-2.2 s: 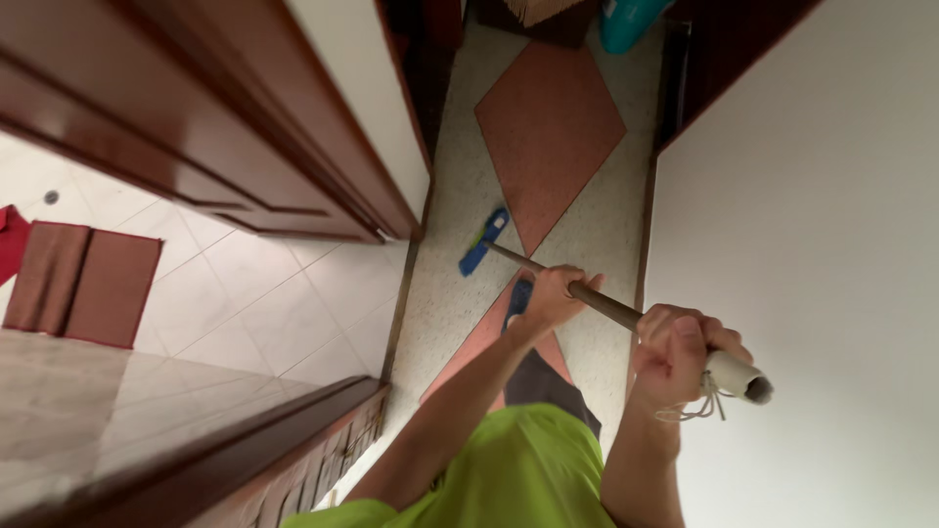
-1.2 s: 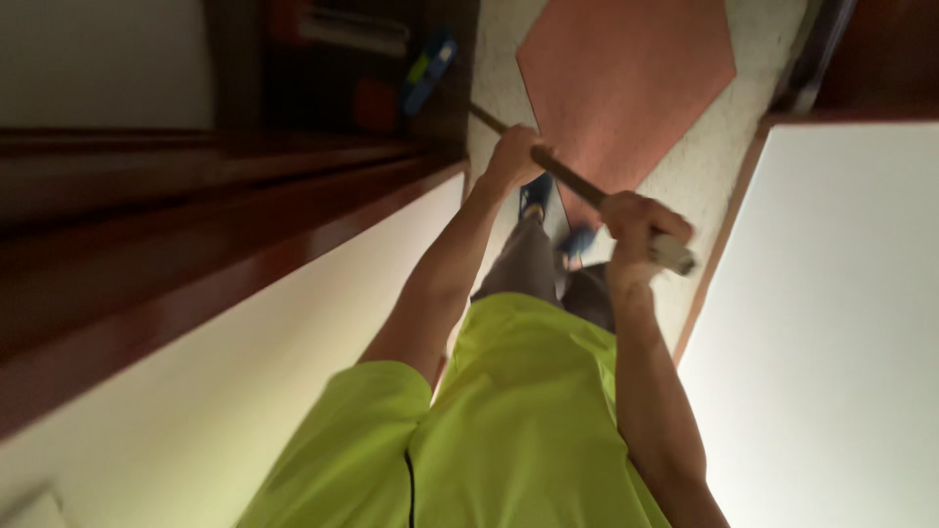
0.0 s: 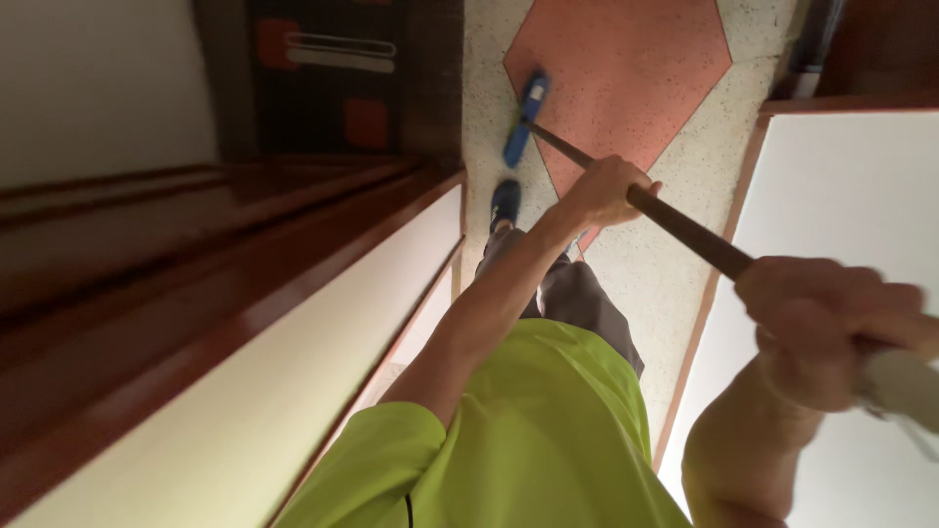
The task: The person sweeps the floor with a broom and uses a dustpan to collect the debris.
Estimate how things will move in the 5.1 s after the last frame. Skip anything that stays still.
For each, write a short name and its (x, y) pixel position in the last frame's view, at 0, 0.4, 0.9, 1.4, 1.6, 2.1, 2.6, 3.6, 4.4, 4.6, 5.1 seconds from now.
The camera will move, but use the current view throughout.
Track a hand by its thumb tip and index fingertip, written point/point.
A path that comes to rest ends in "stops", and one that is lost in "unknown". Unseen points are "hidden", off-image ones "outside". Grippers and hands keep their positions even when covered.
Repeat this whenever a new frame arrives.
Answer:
blue broom with long wooden handle: (637, 195) (474, 92) (553, 112) (578, 95) (606, 140) (559, 185) (565, 186) (554, 193) (589, 184) (651, 200) (438, 100)
left hand: (661, 195)/(635, 214) (492, 105)/(488, 108) (584, 144)/(572, 146) (604, 122)/(586, 128) (629, 159)/(606, 165) (567, 187)/(554, 192) (569, 186)/(557, 187) (560, 179)/(553, 185) (596, 184)/(590, 186) (666, 200)/(648, 210) (470, 112)/(461, 119)
right hand: (791, 299)/(818, 315) (538, 125)/(538, 143) (664, 156)/(661, 162) (672, 143)/(650, 163) (727, 263)/(708, 297) (635, 249)/(635, 249) (698, 264)/(704, 267) (625, 258)/(625, 261) (674, 258)/(672, 261) (787, 307)/(805, 325) (486, 127)/(486, 136)

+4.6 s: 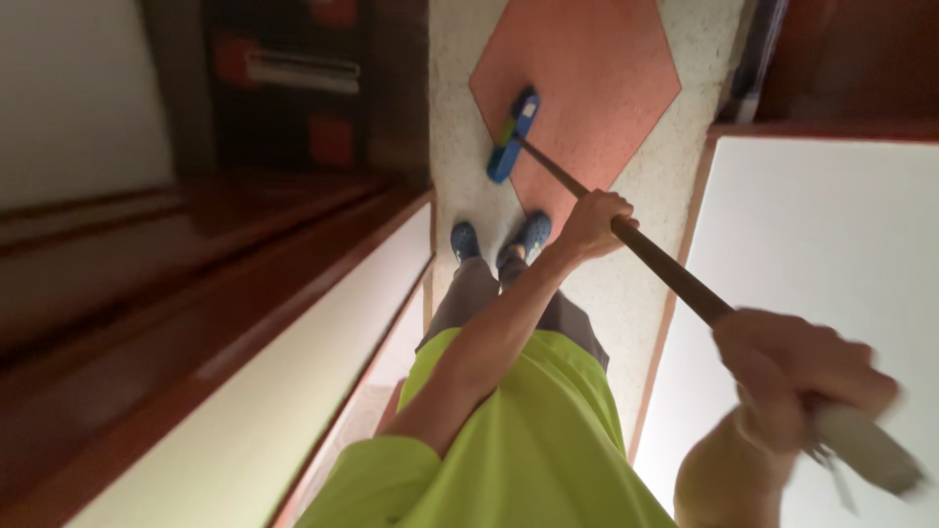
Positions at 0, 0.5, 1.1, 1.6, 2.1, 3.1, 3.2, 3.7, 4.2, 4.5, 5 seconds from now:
blue broom with long wooden handle: (622, 227) (412, 128) (454, 28) (470, 26) (549, 2) (627, 161) (634, 152) (503, 32) (443, 144) (427, 77) (452, 155)
left hand: (635, 222)/(618, 231) (443, 135)/(435, 142) (486, 65)/(475, 69) (509, 61)/(499, 66) (575, 44)/(568, 45) (617, 187)/(604, 186) (618, 179)/(607, 177) (482, 84)/(477, 66) (435, 178)/(432, 163) (429, 110)/(428, 93) (460, 192)/(448, 183)
right hand: (754, 342)/(771, 360) (463, 164)/(463, 173) (532, 59)/(538, 101) (580, 44)/(577, 74) (690, 59)/(665, 105) (747, 270)/(721, 300) (764, 288)/(749, 310) (470, 146)/(438, 166) (211, 211)/(199, 249) (299, 203)/(285, 223) (327, 251)/(303, 265)

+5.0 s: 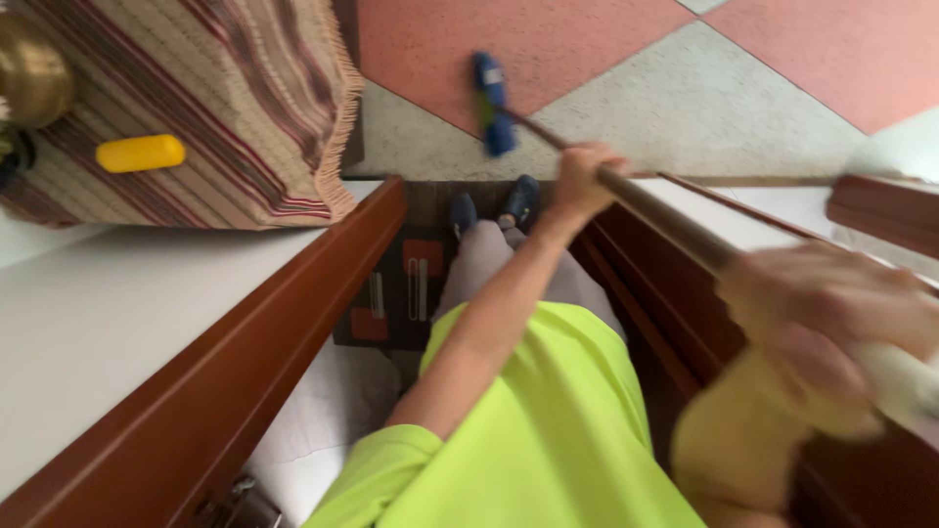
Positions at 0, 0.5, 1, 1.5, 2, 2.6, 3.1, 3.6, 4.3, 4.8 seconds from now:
blue broom with long wooden handle: (609, 177) (516, 200) (579, 142) (550, 139) (493, 76) outside outside outside outside outside
left hand: (625, 162)/(611, 176) (539, 178)/(525, 196) (593, 136)/(581, 140) (553, 132)/(541, 142) (507, 86)/(490, 98) (502, 27)/(482, 46) outside outside outside outside
right hand: (801, 338)/(807, 363) (682, 255)/(683, 283) (703, 193)/(695, 228) (730, 204)/(726, 242) (650, 81)/(641, 129) outside/(677, 5) outside outside outside outside

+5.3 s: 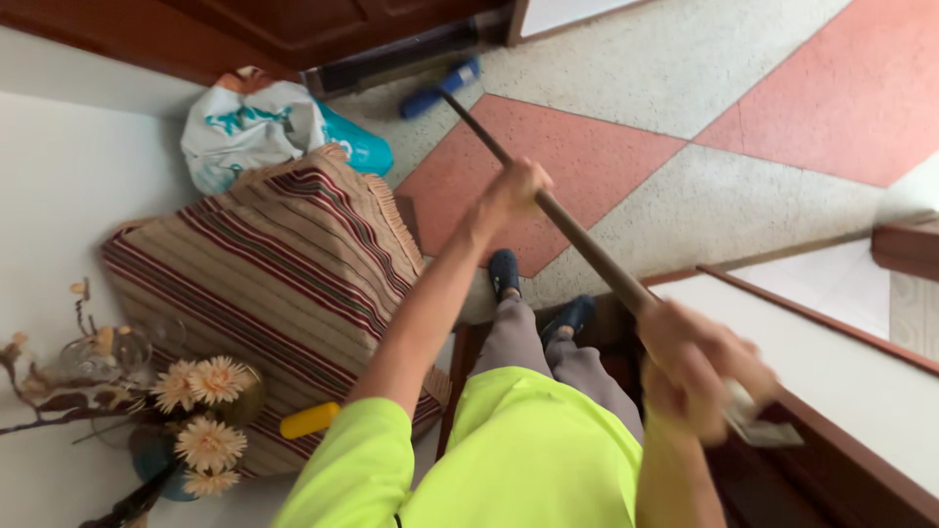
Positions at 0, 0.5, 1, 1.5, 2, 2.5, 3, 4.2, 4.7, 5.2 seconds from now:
blue broom with long wooden handle: (546, 201) (575, 216) (580, 211) (549, 251) (574, 258) (611, 291) (641, 285) (718, 302) (612, 282) (674, 297)
left hand: (550, 193)/(539, 203) (567, 207)/(557, 215) (577, 197)/(564, 211) (535, 232)/(526, 244) (550, 252)/(545, 247) (581, 267)/(572, 268) (607, 255)/(594, 263) (669, 260)/(664, 273) (595, 241)/(578, 254) (641, 260)/(629, 278)
right hand: (680, 356)/(678, 385) (708, 361)/(708, 387) (688, 345)/(693, 369) (672, 420)/(670, 441) (711, 388)/(707, 415) (820, 481)/(796, 474) (852, 376)/(844, 405) outside (784, 336)/(780, 356) outside

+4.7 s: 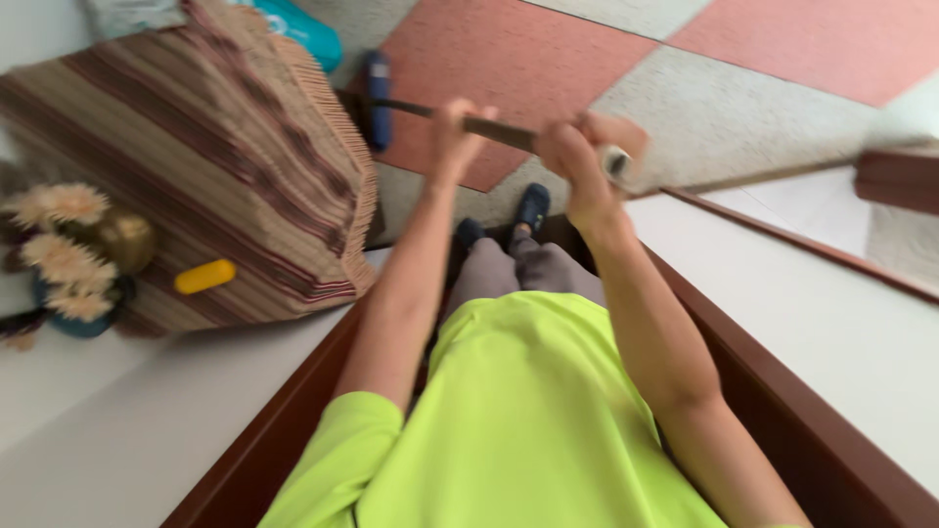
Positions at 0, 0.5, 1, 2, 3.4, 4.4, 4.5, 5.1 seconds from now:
blue broom with long wooden handle: (475, 126) (526, 135) (526, 150) (487, 84) outside (410, 22) (441, 52) (436, 19)
left hand: (494, 108)/(480, 125) (542, 130)/(529, 151) (543, 144)/(541, 152) (536, 107)/(518, 121) (469, 30)/(453, 41) (466, 49)/(451, 64) (494, 79)/(476, 92) (481, 48)/(464, 65)
right hand: (577, 133)/(588, 168) (739, 133)/(741, 175) (644, 129)/(660, 158) (514, 76)/(513, 134) (465, 57)/(460, 70) (397, 70)/(404, 119) (418, 86)/(421, 133) (481, 110)/(472, 149)

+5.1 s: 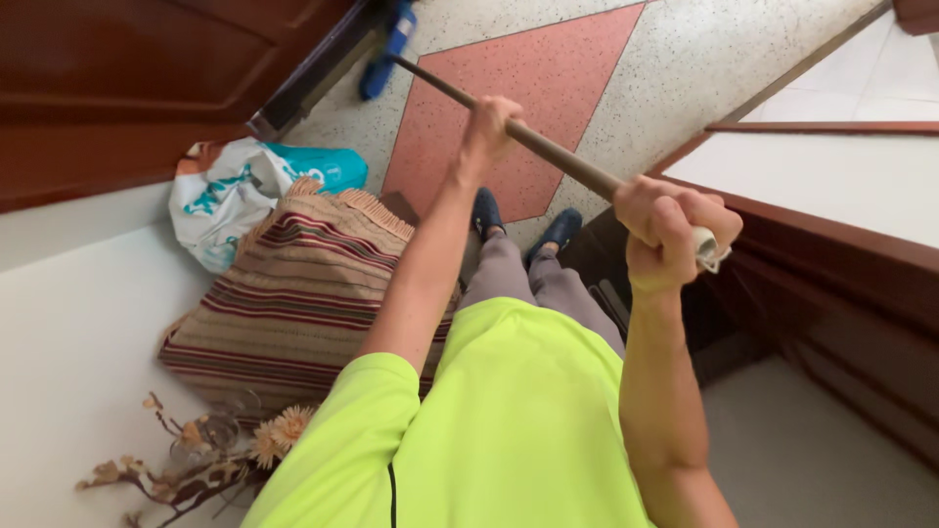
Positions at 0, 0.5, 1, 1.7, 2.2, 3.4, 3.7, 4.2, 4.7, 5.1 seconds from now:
blue broom with long wooden handle: (516, 129) (614, 169) (639, 206) (617, 186) (450, 170) (616, 210) (738, 178) (729, 175) (698, 40) (638, 116)
left hand: (528, 117)/(519, 138) (599, 163)/(598, 163) (623, 200)/(619, 206) (605, 178)/(595, 182) (452, 156)/(445, 169) (597, 190)/(589, 198) (713, 160)/(699, 171) (688, 155)/(678, 169) (648, 51)/(640, 64) (612, 153)/(605, 152)
right hand: (679, 218)/(682, 252) (793, 310)/(831, 344) (872, 336)/(872, 349) (809, 319)/(786, 326) (550, 260)/(562, 269) (852, 331)/(834, 347) outside outside outside (871, 242)/(813, 288)

